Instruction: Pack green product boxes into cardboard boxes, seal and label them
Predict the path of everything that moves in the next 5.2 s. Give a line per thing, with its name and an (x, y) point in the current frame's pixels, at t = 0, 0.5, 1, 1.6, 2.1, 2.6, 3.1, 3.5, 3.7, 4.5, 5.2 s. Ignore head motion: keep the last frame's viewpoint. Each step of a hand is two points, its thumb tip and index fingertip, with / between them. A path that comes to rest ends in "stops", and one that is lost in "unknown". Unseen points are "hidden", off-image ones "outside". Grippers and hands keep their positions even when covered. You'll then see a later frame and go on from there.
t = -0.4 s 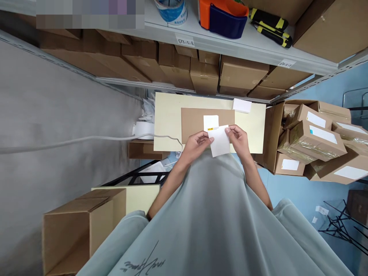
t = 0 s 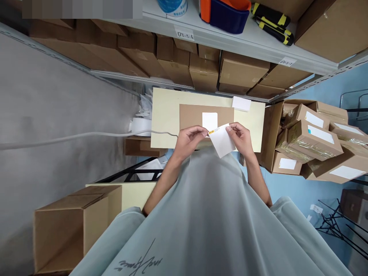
white shipping label with yellow mark: (222, 141) (220, 141) (212, 137) (201, 134) (188, 121) (158, 114) (157, 119) (172, 118) (184, 118) (222, 121) (219, 126)
white label backing paper: hidden hidden hidden hidden (178, 124) (125, 110) hidden hidden hidden hidden hidden
left hand: (209, 132)/(208, 136) (207, 135)/(206, 139) (208, 134)/(205, 139) (197, 133)/(197, 135) (167, 124)/(167, 125) (101, 111)/(99, 112) (82, 86)/(54, 73) (154, 116)/(156, 121) (171, 126)/(174, 123) (214, 125)/(211, 127) (210, 124)/(209, 128)
right hand: (227, 127)/(226, 131) (223, 127)/(223, 131) (209, 129)/(211, 125) (202, 130)/(202, 133) (195, 123)/(197, 127) (173, 118)/(179, 124) (160, 117)/(169, 123) (179, 117)/(184, 123) (188, 118)/(192, 123) (227, 122)/(221, 123) (229, 129)/(230, 134)

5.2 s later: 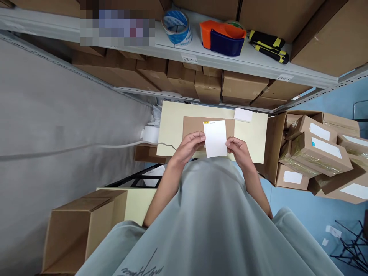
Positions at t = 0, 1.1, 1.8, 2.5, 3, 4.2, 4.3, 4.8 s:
left hand: (207, 138)/(207, 140) (200, 135)/(199, 137) (206, 139)/(205, 141) (204, 140)/(203, 143) (203, 139)/(204, 142) (207, 147)/(203, 142) (207, 147)/(203, 142) (208, 140)/(203, 141)
right hand: (225, 142)/(227, 147) (220, 140)/(222, 143) (222, 139)/(224, 142) (218, 139)/(219, 141) (219, 139)/(217, 141) (215, 146)/(218, 141) stops

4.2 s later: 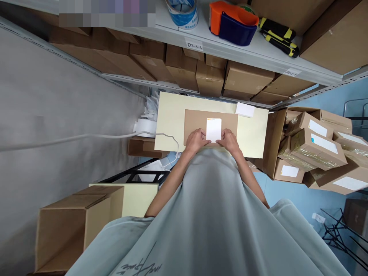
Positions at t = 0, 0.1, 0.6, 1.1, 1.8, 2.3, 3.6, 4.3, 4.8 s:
sealed brown cardboard box: (211, 129) (211, 129) (211, 129) (211, 129) (211, 129) (211, 129) (200, 129) (200, 114) (202, 120)
white shipping label with yellow mark: (213, 130) (213, 130) (213, 131) (213, 131) (213, 131) (213, 131) (203, 113) (204, 109) (206, 121)
left hand: (210, 142)/(206, 137) (210, 142)/(205, 137) (210, 135)/(205, 136) (209, 122)/(205, 134) (210, 122)/(206, 133) (207, 142)/(209, 135) (180, 120)/(177, 115) (173, 117)/(172, 114) (179, 116)/(175, 110)
right hand: (217, 141)/(221, 136) (217, 141)/(221, 136) (217, 138)/(220, 136) (217, 121)/(221, 132) (218, 119)/(219, 132) (216, 140)/(218, 137) (224, 126)/(225, 131) (225, 128)/(226, 128) (222, 128)/(228, 124)

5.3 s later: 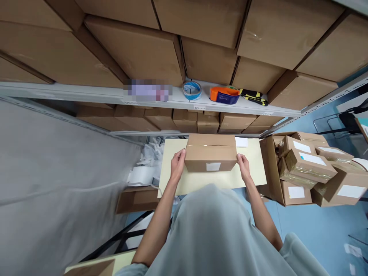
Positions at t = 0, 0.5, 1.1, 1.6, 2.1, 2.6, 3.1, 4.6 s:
sealed brown cardboard box: (211, 153) (211, 155) (212, 161) (250, 170) (287, 185) (299, 191) (301, 220) (271, 200)
left hand: (185, 151)/(186, 150) (192, 160)/(189, 154) (195, 160)/(192, 157) (243, 170)/(235, 161) (308, 193)/(291, 177) (327, 199)/(308, 187) (330, 214)/(315, 208) (284, 218)/(280, 210)
right hand: (237, 155)/(235, 157) (232, 162)/(233, 155) (235, 172)/(234, 160) (291, 209)/(297, 196) (348, 237)/(349, 226) outside outside (300, 215)/(302, 210)

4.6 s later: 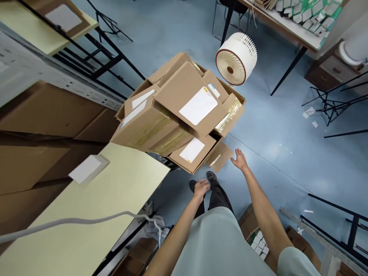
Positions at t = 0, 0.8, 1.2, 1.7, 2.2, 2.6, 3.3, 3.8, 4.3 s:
left hand: (211, 184)/(205, 180) (144, 244)/(135, 243) outside outside outside outside outside outside (275, 262)/(275, 253)
right hand: (231, 158)/(234, 149) (165, 211)/(165, 203) outside outside outside outside outside outside (258, 258)/(259, 258)

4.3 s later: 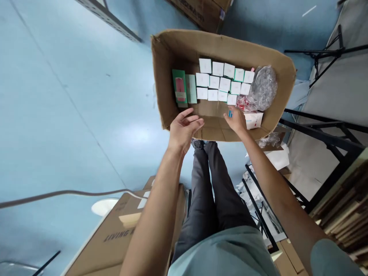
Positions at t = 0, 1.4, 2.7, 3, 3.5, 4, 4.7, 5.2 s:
green and pink product box: (247, 120) (242, 118) outside outside outside outside outside outside
left hand: (204, 122)/(193, 110) (227, 129)/(220, 122) outside outside outside outside outside outside
right hand: (225, 115)/(226, 108) (240, 123)/(244, 120) outside outside outside outside outside outside

